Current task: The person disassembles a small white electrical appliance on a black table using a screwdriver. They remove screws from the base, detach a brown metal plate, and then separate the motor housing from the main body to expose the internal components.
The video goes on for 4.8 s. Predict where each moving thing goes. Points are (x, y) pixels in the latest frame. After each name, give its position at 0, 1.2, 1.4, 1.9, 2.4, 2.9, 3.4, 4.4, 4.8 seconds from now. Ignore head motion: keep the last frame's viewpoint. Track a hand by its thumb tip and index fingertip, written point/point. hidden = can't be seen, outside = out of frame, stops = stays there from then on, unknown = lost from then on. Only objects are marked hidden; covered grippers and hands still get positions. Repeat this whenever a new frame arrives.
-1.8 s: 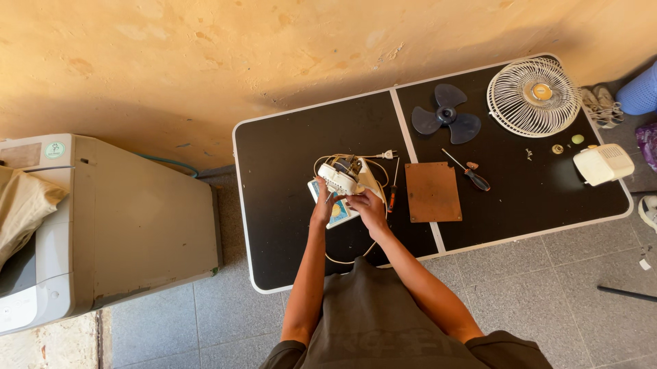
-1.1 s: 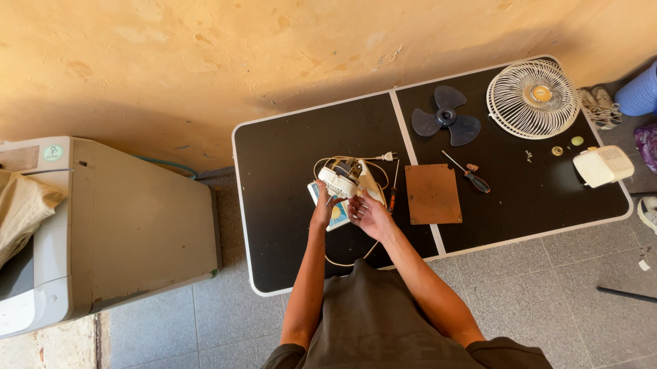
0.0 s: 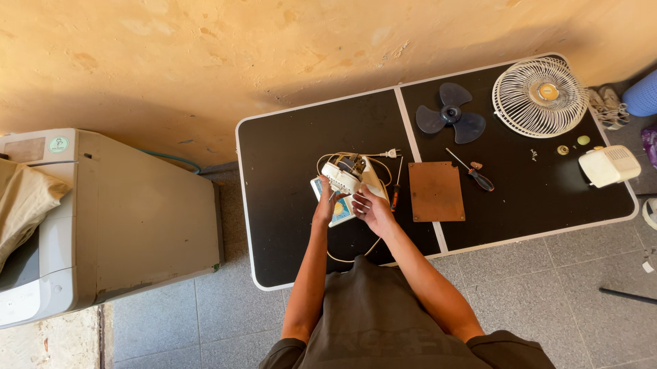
left hand: (322, 177)/(340, 172) (320, 181)/(334, 172) (320, 181)/(335, 171) (316, 182)/(334, 172) (326, 182)/(319, 167) (336, 182)/(320, 170) stops

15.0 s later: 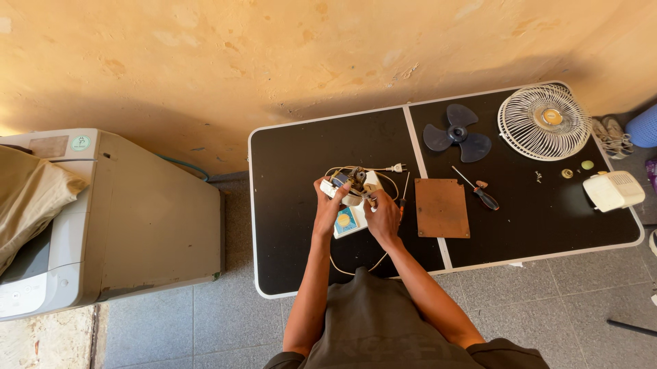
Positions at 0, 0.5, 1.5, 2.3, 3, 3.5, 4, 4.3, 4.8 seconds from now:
right hand: (366, 203)/(372, 201) (370, 195)/(366, 198) (373, 196)/(366, 200) (373, 196)/(367, 200) (376, 197)/(368, 200) (369, 197)/(370, 202) (371, 194)/(369, 198) (370, 199)/(368, 202) (376, 193)/(371, 193)

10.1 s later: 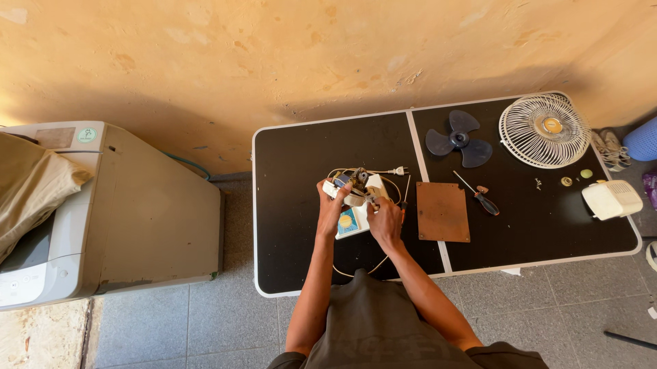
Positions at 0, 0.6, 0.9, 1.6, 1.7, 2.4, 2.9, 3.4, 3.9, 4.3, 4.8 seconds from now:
right hand: (372, 207)/(378, 205) (370, 206)/(375, 204) (380, 195)/(370, 199) (371, 196)/(374, 192) (371, 192)/(373, 194) (380, 189)/(369, 195) (372, 199)/(375, 193) (377, 191)/(370, 196) (380, 192)/(368, 202) (378, 195)/(372, 195) (372, 196)/(378, 197)

